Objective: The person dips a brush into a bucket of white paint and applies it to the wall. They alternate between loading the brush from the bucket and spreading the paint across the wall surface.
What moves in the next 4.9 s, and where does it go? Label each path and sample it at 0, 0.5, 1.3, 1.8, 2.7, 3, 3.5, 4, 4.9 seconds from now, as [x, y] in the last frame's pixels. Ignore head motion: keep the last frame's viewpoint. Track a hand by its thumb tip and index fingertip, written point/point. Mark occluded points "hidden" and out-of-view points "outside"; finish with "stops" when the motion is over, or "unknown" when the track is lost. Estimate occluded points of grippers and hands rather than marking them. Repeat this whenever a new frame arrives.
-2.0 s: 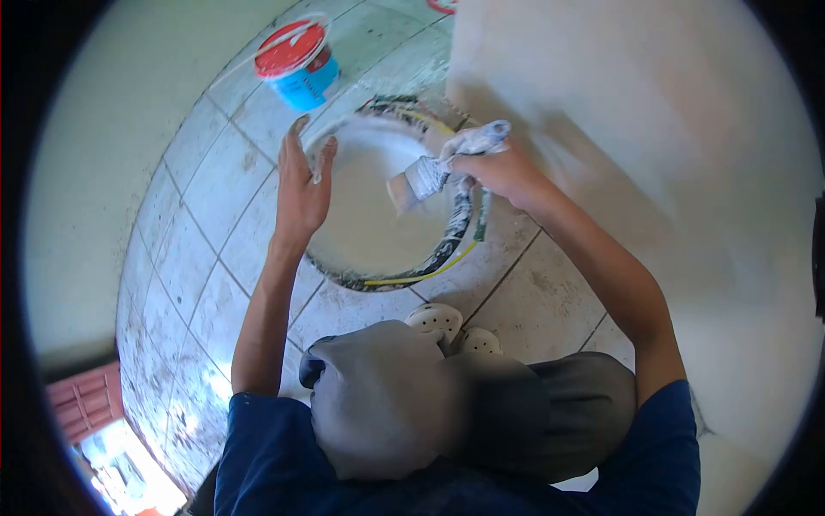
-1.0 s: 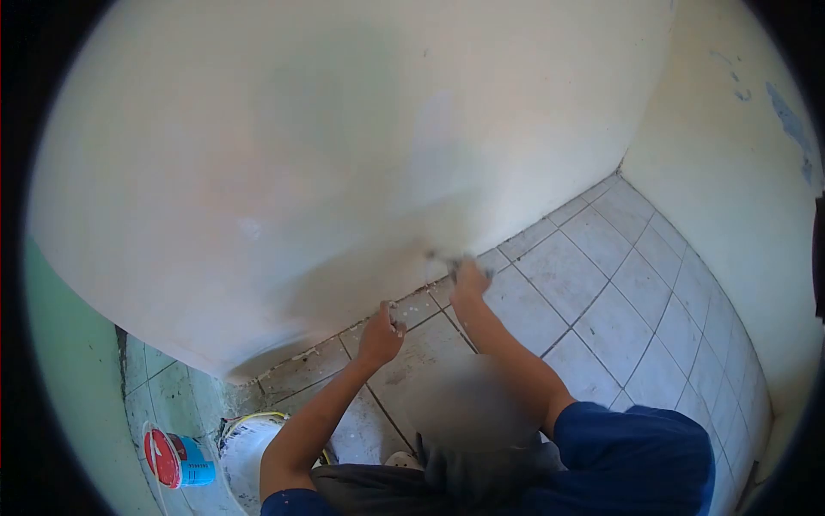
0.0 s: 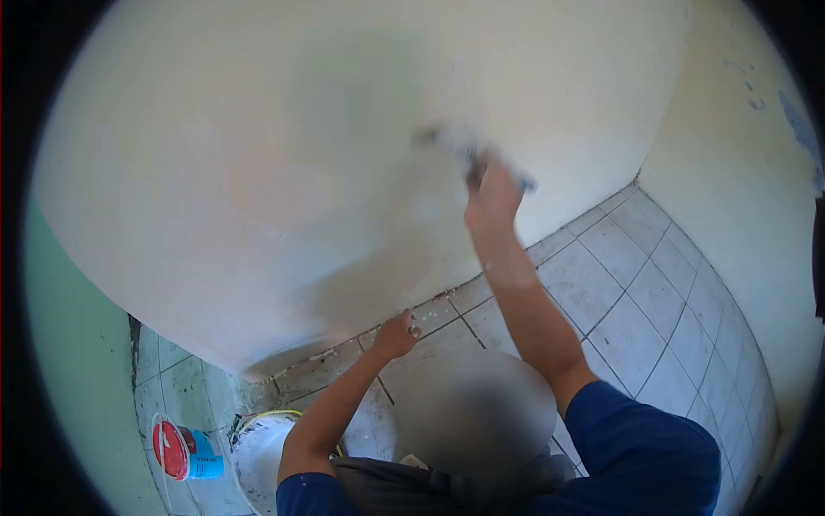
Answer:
paint-covered paintbrush: [469, 150] [444, 285] [431, 283] [454, 176] [275, 459] [283, 449] [292, 406] [446, 231] [458, 279]
left hand: [420, 331]/[412, 318] [418, 342]/[409, 326] [425, 358]/[415, 343] [430, 350]/[421, 337] outside [266, 515]/[265, 508] [233, 471]/[228, 459] [359, 292]/[362, 291] [411, 349]/[400, 333]
right hand: [489, 155]/[489, 157] [455, 269]/[457, 271] [439, 273]/[443, 270] [474, 190]/[475, 188] [283, 458]/[278, 462] [286, 446]/[282, 447] [307, 385]/[302, 385] [464, 248]/[463, 247] [471, 270]/[472, 271]

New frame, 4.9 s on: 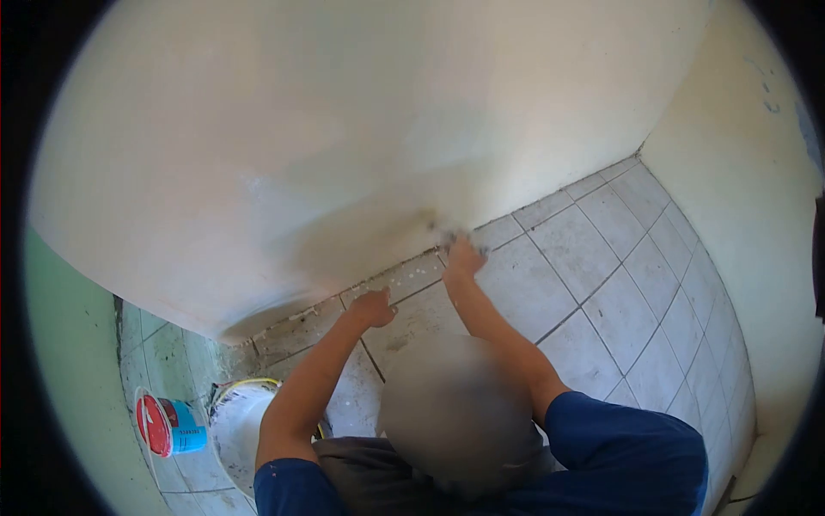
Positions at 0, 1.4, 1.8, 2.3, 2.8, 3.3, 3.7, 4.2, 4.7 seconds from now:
paint-covered paintbrush: [450, 235] [402, 155] [399, 161] [400, 268] outside [272, 226] hidden hidden [192, 298]
left hand: [395, 310]/[385, 292] [390, 310]/[381, 293] [381, 316]/[373, 303] [378, 319]/[371, 310] [380, 320]/[375, 315] [394, 317]/[385, 315] [351, 301]/[344, 295] [378, 325]/[372, 318] [384, 324]/[376, 319]
right hand: [466, 226]/[466, 227] [418, 168]/[419, 160] [417, 155]/[428, 152] [398, 254]/[410, 250] [256, 46]/[257, 29] [293, 232]/[275, 229] [109, 80]/[94, 81] unknown

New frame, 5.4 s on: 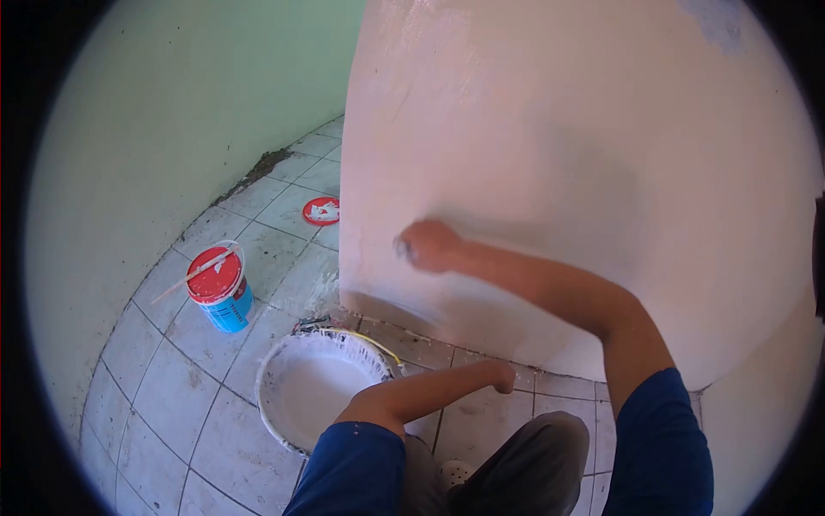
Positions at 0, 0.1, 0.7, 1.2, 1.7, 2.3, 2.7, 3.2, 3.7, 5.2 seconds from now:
paint-covered paintbrush: [405, 248] [411, 168] [376, 300] [614, 132] [490, 361] [420, 317] [380, 300] [377, 313] [366, 312] [350, 268]
black paint bucket with yellow handle: [324, 390] [324, 390] [324, 390] [324, 390] [324, 390] [334, 393] [329, 393] [293, 413] stops
left hand: [506, 390]/[499, 383] [506, 388]/[499, 382] [502, 397]/[501, 392] [494, 400]/[493, 396] [475, 394]/[473, 388] [284, 369]/[263, 356] [272, 370]/[260, 358] [227, 413]/[221, 400] [219, 417]/[212, 410] [286, 314]/[279, 309]
right hand: [412, 244]/[412, 242] [414, 170]/[423, 161] [382, 304]/[383, 302] [567, 128]/[569, 114] [494, 366]/[491, 357] [424, 326]/[416, 320] [386, 305]/[379, 298] [384, 318]/[374, 310] [373, 320]/[362, 312] [360, 275]/[350, 264]

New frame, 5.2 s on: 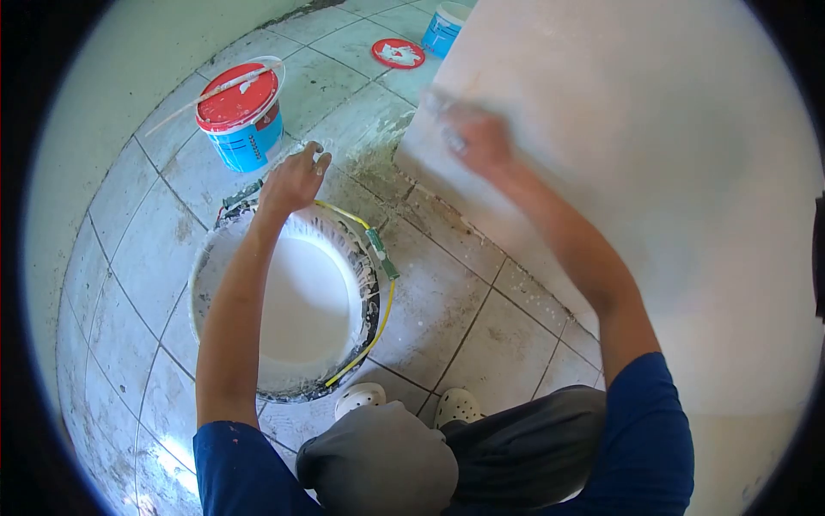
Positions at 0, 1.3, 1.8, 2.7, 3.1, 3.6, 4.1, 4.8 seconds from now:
paint-covered paintbrush: [445, 119] [489, 228] [563, 218] [578, 315] [567, 319] [575, 277] [554, 327] [729, 305]
left hand: [325, 158]/[316, 149] [325, 159]/[321, 152] [325, 155]/[324, 149] [426, 267]/[419, 231] [409, 277]/[419, 246] [417, 272]/[406, 249] [352, 278]/[313, 220] [229, 238]/[243, 262]
right hand: [455, 133]/[446, 114] [492, 233]/[482, 222] [560, 242]/[556, 229] [578, 325]/[581, 319] [569, 322]/[572, 318] [579, 281]/[580, 279] [553, 336]/[560, 329] [739, 316]/[729, 313]

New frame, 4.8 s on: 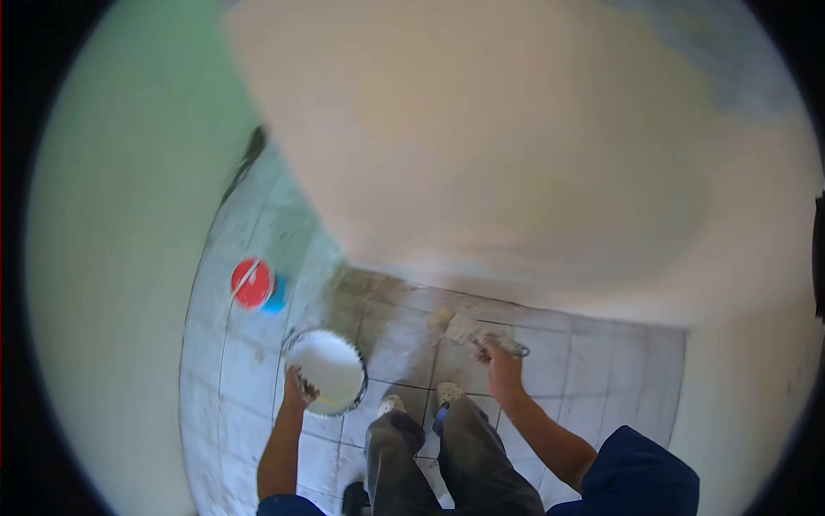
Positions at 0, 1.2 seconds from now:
paint-covered paintbrush: [474, 334] [655, 515]
black paint bucket with yellow handle: [325, 372] [545, 343]
left hand: [294, 366]/[302, 370] [578, 321]/[573, 327]
right hand: [487, 338]/[485, 335] [658, 514]/[652, 514]

